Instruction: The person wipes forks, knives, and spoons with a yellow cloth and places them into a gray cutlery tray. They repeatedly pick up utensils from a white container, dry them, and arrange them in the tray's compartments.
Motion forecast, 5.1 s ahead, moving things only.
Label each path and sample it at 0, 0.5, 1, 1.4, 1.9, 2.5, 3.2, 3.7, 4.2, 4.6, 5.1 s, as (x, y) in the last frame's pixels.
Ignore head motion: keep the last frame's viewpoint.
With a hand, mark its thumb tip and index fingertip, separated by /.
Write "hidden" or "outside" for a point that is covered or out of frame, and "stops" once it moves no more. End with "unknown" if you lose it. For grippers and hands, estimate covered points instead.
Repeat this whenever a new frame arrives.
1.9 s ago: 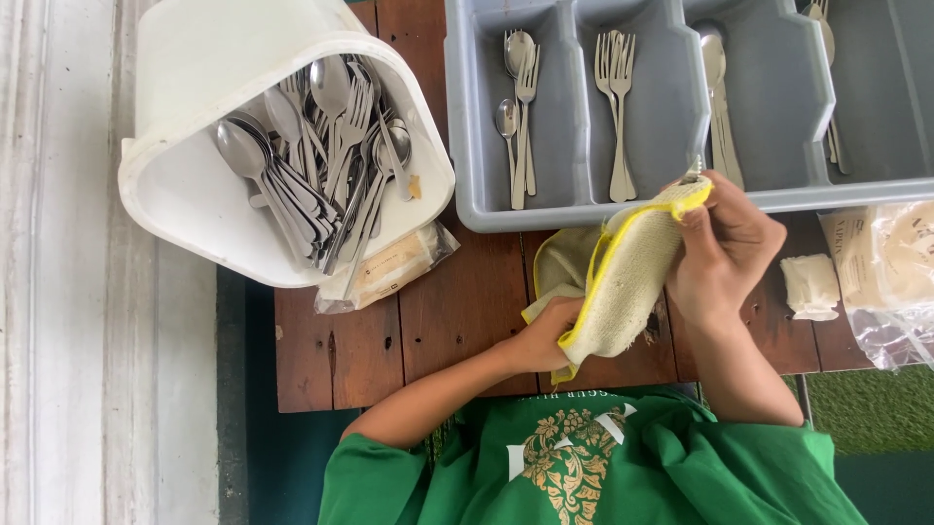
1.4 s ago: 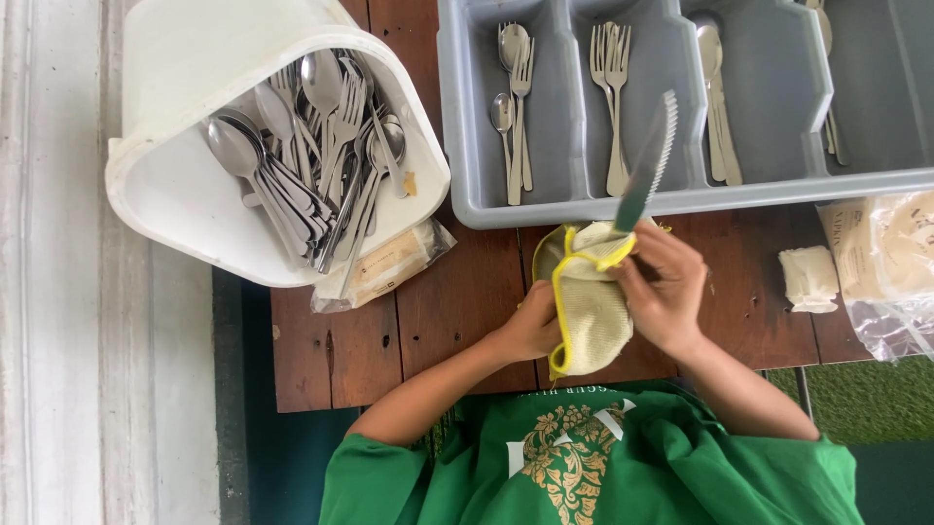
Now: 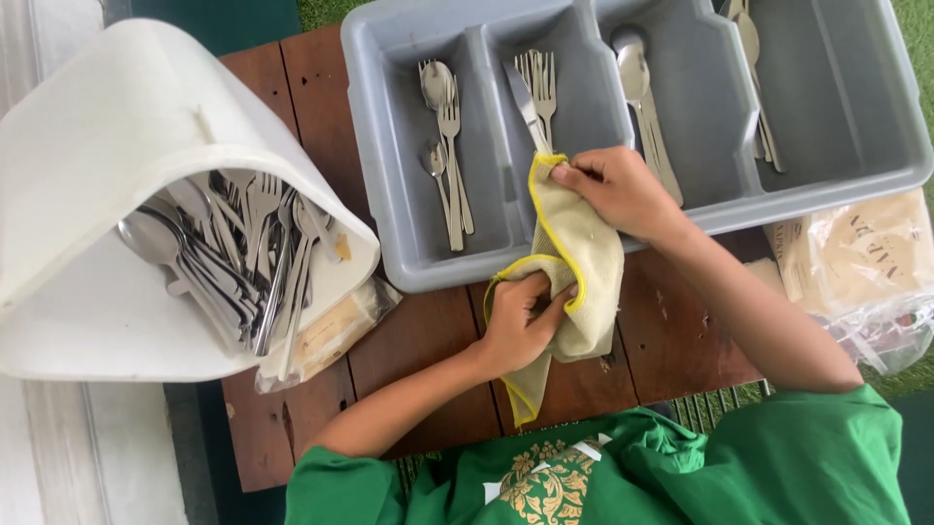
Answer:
yellow-edged cloth: (572, 277) (586, 286) (559, 320) (468, 377) (478, 376) (462, 389) (455, 383) (466, 382) (485, 348) (500, 318) (509, 321)
large steel spoon: (185, 274) (185, 274) (185, 274) (185, 274) (185, 274) (201, 258) (241, 220) (258, 301) (456, 296) (457, 258) (428, 267)
left hand: (580, 280)/(540, 314) (580, 289)/(540, 319) (539, 302)/(511, 329) (425, 382)/(430, 382) (439, 385)/(443, 382) (434, 399)/(397, 380) (431, 399)/(398, 383) (439, 385)/(446, 383) (451, 350)/(465, 340) (481, 304)/(485, 309) (455, 297)/(448, 318)
right hand: (561, 170)/(581, 195) (592, 189)/(619, 221) (575, 235)/(615, 261) (477, 348)/(498, 350) (390, 327)/(388, 321) (248, 296)/(230, 278) (248, 244)/(249, 265) (350, 302)/(336, 316) (518, 358)/(493, 338) (542, 367)/(535, 329) (683, 266)/(637, 256)

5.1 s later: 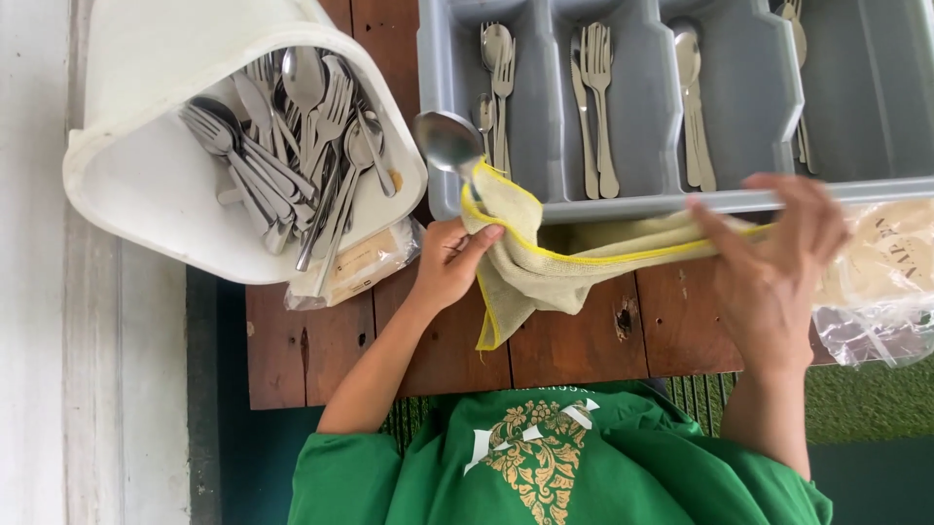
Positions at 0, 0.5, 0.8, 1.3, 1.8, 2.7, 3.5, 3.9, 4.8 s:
yellow-edged cloth: (543, 262) (581, 257) (572, 281) (591, 275) (593, 284) (578, 287) (557, 297) (574, 285) (561, 296)
large steel spoon: (476, 197) (548, 249) (575, 253) (594, 264) (600, 270) (593, 270) (565, 255) (605, 226) (597, 226)
left hand: (496, 231)/(484, 255) (555, 281)/(531, 310) (567, 307)/(537, 330) (567, 327)/(549, 339) (566, 324)/(539, 340) (557, 328)/(535, 337) (551, 305)/(544, 319) (555, 316)/(546, 333) (560, 313)/(535, 332)
right hand: (720, 228)/(677, 211) (601, 194)/(639, 148) (565, 259)/(584, 243) (616, 238)/(615, 251) (617, 249)/(617, 250) (609, 254)/(641, 242) (568, 255)/(572, 271) (602, 241)/(598, 256) (576, 251)/(582, 267)

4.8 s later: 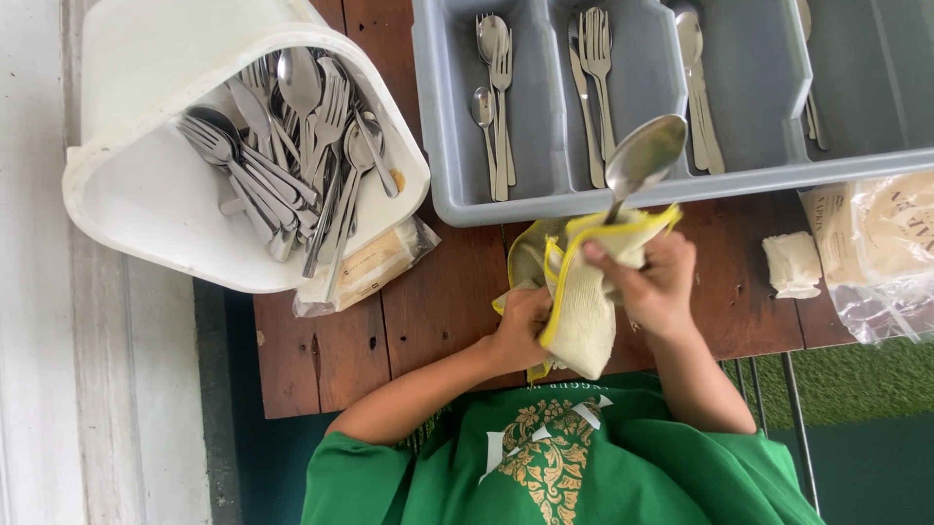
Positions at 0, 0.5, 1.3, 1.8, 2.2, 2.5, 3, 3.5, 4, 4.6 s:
yellow-edged cloth: (576, 289) (574, 290) (593, 279) (584, 275) (587, 275) (587, 278) (597, 271) (604, 276) (586, 278) (592, 273)
large steel spoon: (610, 216) (619, 211) (626, 220) (591, 241) (602, 249) (598, 249) hidden hidden hidden hidden
left hand: (576, 306)/(551, 327) (566, 284)/(543, 320) (582, 312)/(555, 332) (586, 315)/(555, 330) (585, 325)/(554, 338) (585, 323)/(553, 335) (580, 315)/(559, 331) (592, 340)/(590, 340) (579, 310)/(587, 315) (583, 321)/(575, 319)
right hand: (589, 243)/(596, 259) (584, 249)/(596, 277) (627, 229)/(622, 236) (603, 225)/(597, 238) (607, 231)/(615, 213) (615, 228)/(618, 228) (656, 217)/(641, 224) (685, 225)/(653, 229) (615, 253)/(633, 231) (624, 248)/(654, 224)

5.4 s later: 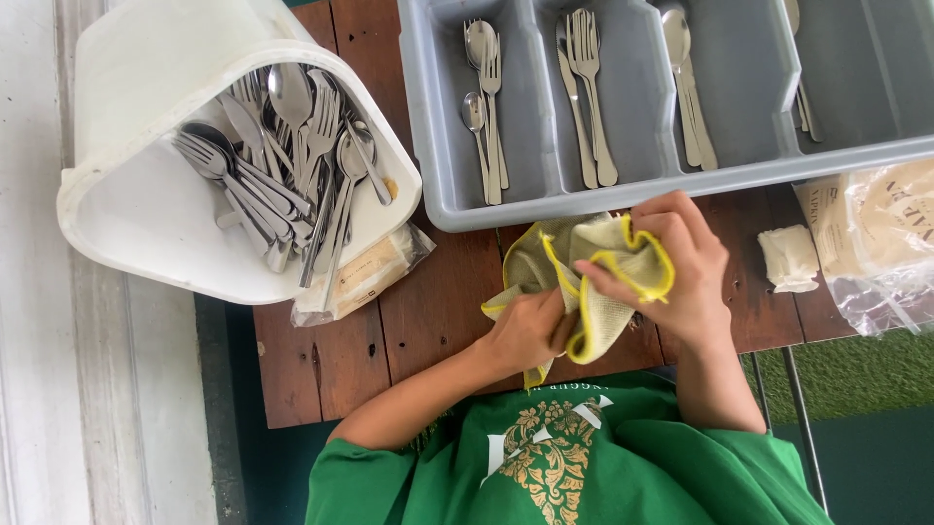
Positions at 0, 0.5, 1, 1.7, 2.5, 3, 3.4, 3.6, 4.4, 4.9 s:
yellow-edged cloth: (581, 284) (594, 277) (559, 283) (590, 276) (592, 276) (580, 283) (577, 301) (582, 273) (586, 282) (586, 282)
large steel spoon: hidden hidden (548, 243) (592, 239) (642, 234) (623, 212) (599, 201) (621, 209) (627, 227) (630, 232)
left hand: (577, 313)/(573, 314) (572, 318)/(575, 321) (560, 291)/(545, 309) (572, 301)/(563, 323) (576, 310)/(572, 323) (567, 299)/(564, 322) (553, 287)/(544, 319) (570, 296)/(559, 323) (577, 312)/(574, 323) (574, 308)/(572, 318)
right hand: (602, 246)/(637, 237) (689, 210)/(649, 236) (601, 224)/(579, 224) (629, 234)/(616, 235) (646, 233)/(636, 238) (611, 231)/(608, 236) (562, 266)/(561, 256) (615, 215)/(616, 217) (626, 243)/(631, 242) (622, 246)/(630, 243)

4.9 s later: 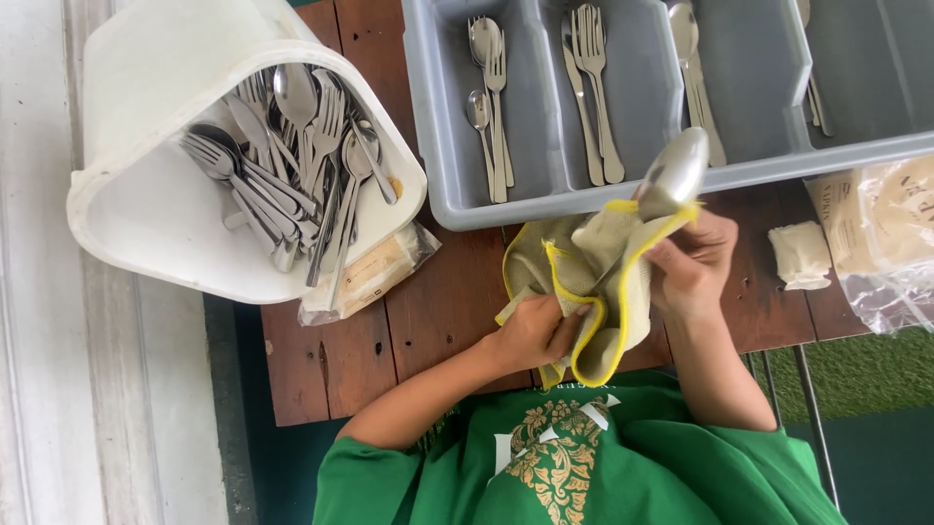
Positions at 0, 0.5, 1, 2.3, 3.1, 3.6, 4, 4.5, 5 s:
yellow-edged cloth: (591, 277) (586, 270) (578, 290) (583, 278) (613, 274) (594, 290) (582, 292) (650, 262) (726, 198)
large steel spoon: (635, 226) hidden hidden hidden (647, 217) (637, 201) (593, 183) (722, 125) (747, 62)
left hand: (578, 303)/(577, 314) (568, 297)/(574, 305) (564, 303)/(557, 316) (576, 313)/(566, 325) (583, 317)/(589, 314) (590, 316)/(603, 323) (588, 298)/(577, 318) (599, 299)/(586, 319) (700, 239)/(681, 260)
right hand: (627, 240)/(635, 237) (626, 214)/(622, 219) (604, 261)/(606, 245) (605, 281)/(638, 254) (664, 234)/(669, 239) (614, 263)/(615, 258) (591, 260)/(595, 266) (705, 207)/(707, 224) (769, 127)/(774, 144)

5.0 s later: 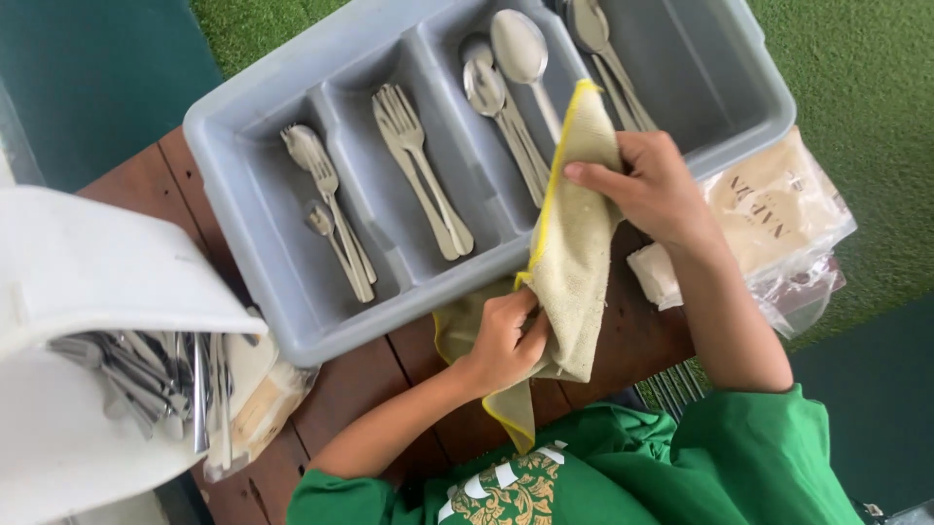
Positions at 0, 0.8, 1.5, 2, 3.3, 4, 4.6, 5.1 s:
yellow-edged cloth: (562, 255) (570, 249) (451, 362) (384, 419) (397, 408) (419, 378) (395, 381) (395, 362)
large steel spoon: (547, 109) (508, 139) stops
long steel spoon: hidden hidden hidden hidden (156, 381) (555, 328) (471, 187) (342, 232)
left hand: (548, 303)/(536, 330) (550, 301)/(536, 330) (431, 370)/(428, 389) (340, 407)/(334, 419) (357, 383)/(364, 370) (442, 413)/(432, 403) (376, 367)/(385, 358) (355, 332)/(362, 311)
right hand: (582, 175)/(596, 186) (596, 151)/(620, 191) (446, 327)/(484, 335) (366, 367)/(376, 371) (242, 395)/(240, 395) (494, 421)/(483, 411) (442, 284)/(436, 285) (401, 318)/(390, 323)

